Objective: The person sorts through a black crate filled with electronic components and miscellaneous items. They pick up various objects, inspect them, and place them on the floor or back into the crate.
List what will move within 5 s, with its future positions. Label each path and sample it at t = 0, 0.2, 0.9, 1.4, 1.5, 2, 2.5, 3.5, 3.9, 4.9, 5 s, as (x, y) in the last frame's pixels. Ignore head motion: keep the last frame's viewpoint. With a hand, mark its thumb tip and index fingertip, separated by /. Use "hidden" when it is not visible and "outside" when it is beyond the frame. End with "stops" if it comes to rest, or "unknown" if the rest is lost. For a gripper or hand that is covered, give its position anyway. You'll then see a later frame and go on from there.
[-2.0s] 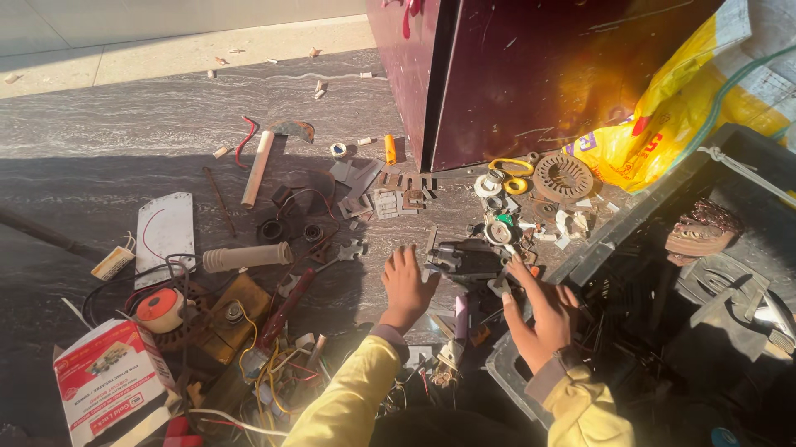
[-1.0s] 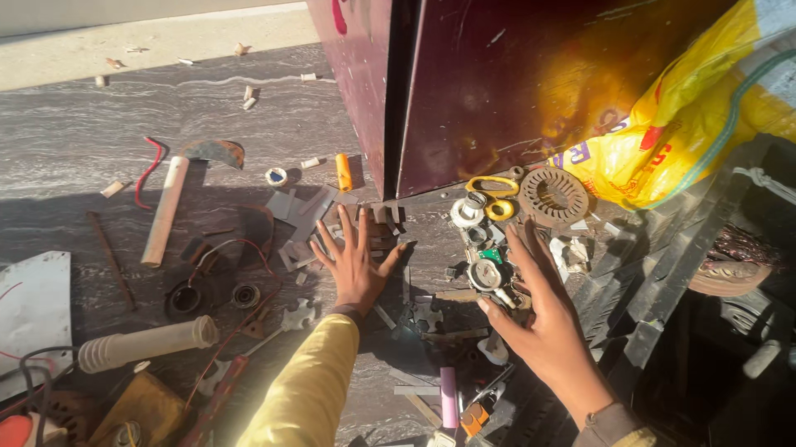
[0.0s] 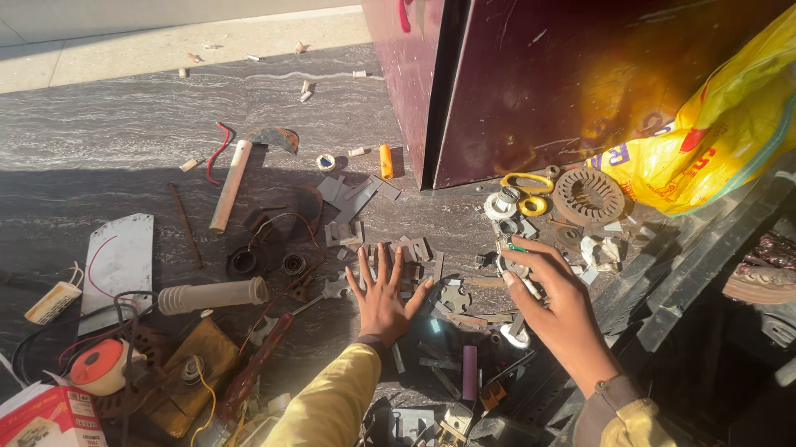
stack of E-shaped metal laminations: (398, 260) (385, 285) (404, 326) (412, 335) (412, 335) (400, 330) (411, 332) (478, 296) (674, 361) outside outside
left hand: (426, 284)/(396, 245) (413, 298)/(379, 266) (413, 379)/(395, 290) (423, 369)/(405, 309) (424, 359)/(399, 300) (418, 356)/(381, 293) (416, 367)/(398, 299) (498, 334)/(442, 240) (687, 410)/(594, 256) outside outside
right hand: (507, 280)/(504, 252) (509, 294)/(505, 271) (541, 363)/(537, 349) (539, 361)/(539, 355) (540, 361)/(539, 354) (539, 363)/(537, 356) (538, 363)/(537, 357) (556, 376)/(564, 350) (567, 379)/(595, 331) outside outside

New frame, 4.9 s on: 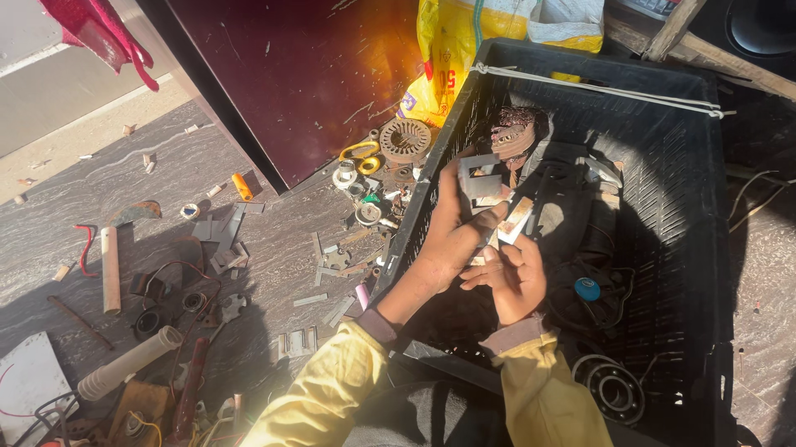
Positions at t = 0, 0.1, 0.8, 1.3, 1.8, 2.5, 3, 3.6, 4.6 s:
stack of E-shaped metal laminations: (483, 181) (503, 170) (486, 171) hidden hidden hidden hidden (473, 173) (473, 173)
left hand: (503, 208)/(476, 148) (519, 198)/(494, 133) (467, 189)/(481, 112) (466, 193)/(480, 150) (477, 189)/(477, 156) (481, 173)/(476, 170) (477, 191)/(483, 176) (495, 225)/(509, 211) (465, 211)/(469, 194)
right hand: (490, 253)/(500, 229) (501, 240)/(507, 222) (533, 239)/(525, 234) (539, 238)/(522, 231) (543, 238)/(525, 229) (544, 236)/(524, 228) (544, 232)/(525, 225) (558, 251)/(542, 240) (557, 252)/(542, 241)

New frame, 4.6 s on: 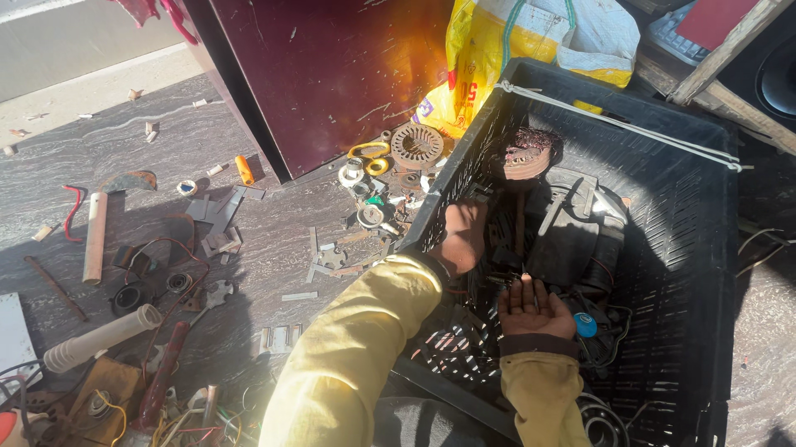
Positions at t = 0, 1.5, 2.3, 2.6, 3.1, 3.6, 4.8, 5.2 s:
notched grey metal plate: (332, 258) (332, 258) (328, 258) (323, 277) (309, 296) (301, 297) hidden (416, 319)
left hand: (462, 236)/(468, 219) (323, 326)/(292, 284) (348, 293)/(337, 253) (335, 296)/(334, 267) (327, 312)/(323, 285) (299, 288)/(285, 268) (395, 308)/(410, 228) (327, 378)/(299, 315)
right hand: (551, 296)/(538, 282) (513, 235)/(457, 215) (480, 238)/(416, 231) (477, 242)/(417, 234) (501, 251)/(444, 239) (562, 282)/(508, 260) (460, 305)/(463, 315) (455, 297)/(455, 305)

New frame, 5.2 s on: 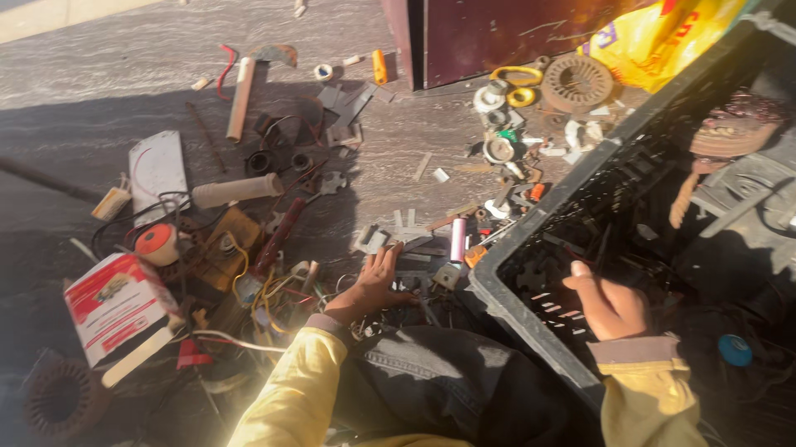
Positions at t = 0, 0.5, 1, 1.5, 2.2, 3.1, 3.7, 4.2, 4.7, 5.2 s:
metal bracket plate with center hole: (448, 276) (448, 276) (424, 228) (593, 273) (599, 314) hidden hidden hidden hidden hidden
rusty metal fan blade: hidden hidden hidden hidden hidden hidden hidden hidden (329, 245) (356, 218)
left hand: (411, 299)/(402, 233) (425, 274)/(430, 233) (434, 246)/(409, 188) (578, 301)/(619, 203) (578, 268)/(592, 187) (435, 237)/(413, 206) (413, 293)/(401, 240) (374, 285)/(357, 235) (345, 251)/(320, 212) (333, 194)/(324, 164)
right hand: (578, 271)/(571, 279) (578, 272)/(573, 279) (647, 266)/(593, 262) (605, 277)/(613, 250) (609, 305)/(620, 310) (640, 264)/(650, 247) (536, 290)/(553, 243) (575, 268)/(570, 253) (573, 265)/(568, 252) (567, 268)/(564, 253)

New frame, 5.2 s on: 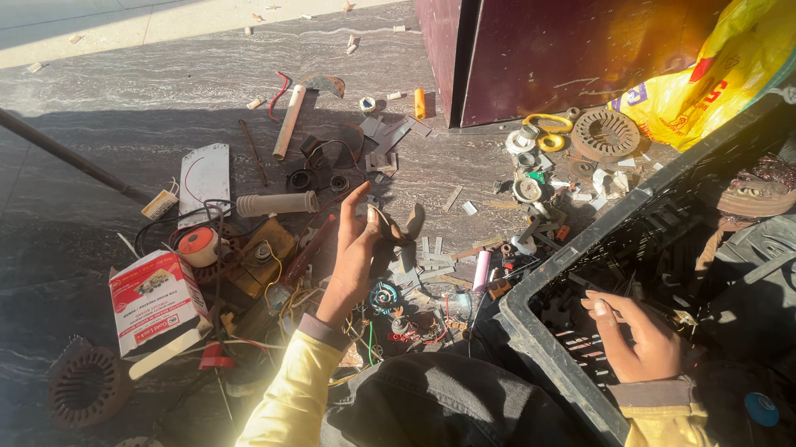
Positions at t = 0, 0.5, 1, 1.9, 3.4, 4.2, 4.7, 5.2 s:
rusty metal fan blade: (398, 236) (581, 294) (692, 336) (720, 267) (699, 262) stops
left hand: (377, 212)/(370, 184) (522, 225)/(528, 184) (639, 340)/(614, 266) (645, 294)/(661, 208) (441, 323)/(433, 277) (416, 309)/(417, 276) (396, 301)/(401, 270) (393, 289)/(396, 266)
right hand: (598, 305)/(595, 291) (637, 325)/(636, 274) (717, 326)/(696, 312) outside/(783, 377) (630, 321)/(663, 273) (645, 318)/(665, 274) (666, 335)/(677, 316) (687, 335)/(718, 313)

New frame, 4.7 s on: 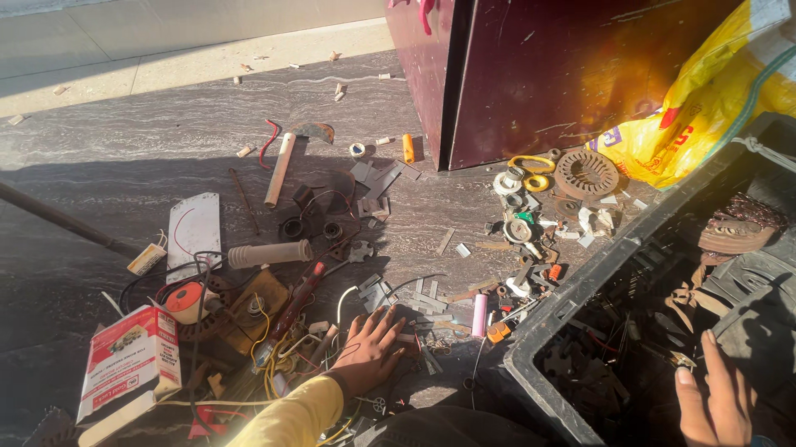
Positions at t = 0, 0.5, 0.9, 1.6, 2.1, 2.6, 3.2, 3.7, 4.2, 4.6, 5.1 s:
black plastic crate: (696, 320) (696, 320) (696, 320) (693, 301) (697, 292) (720, 317) (731, 341) (750, 361) stops
left hand: (400, 353)/(403, 320) (397, 342)/(398, 316) (390, 314)/(393, 288) (386, 346)/(397, 314) (382, 338)/(398, 313) (381, 332)/(396, 309) (456, 287)/(471, 261) (497, 301)/(531, 272) (478, 265)/(479, 239) (490, 294)/(495, 265) (481, 245)/(467, 212)
right hand: (676, 385)/(684, 367) (690, 376)/(717, 352) (704, 392)/(725, 377) (510, 307)/(571, 268) (529, 297)/(609, 251) (523, 301)/(626, 271) (533, 313)/(574, 260) (523, 321)/(548, 285) (523, 323)/(545, 290) (523, 329)/(543, 297) (539, 332)/(562, 302)

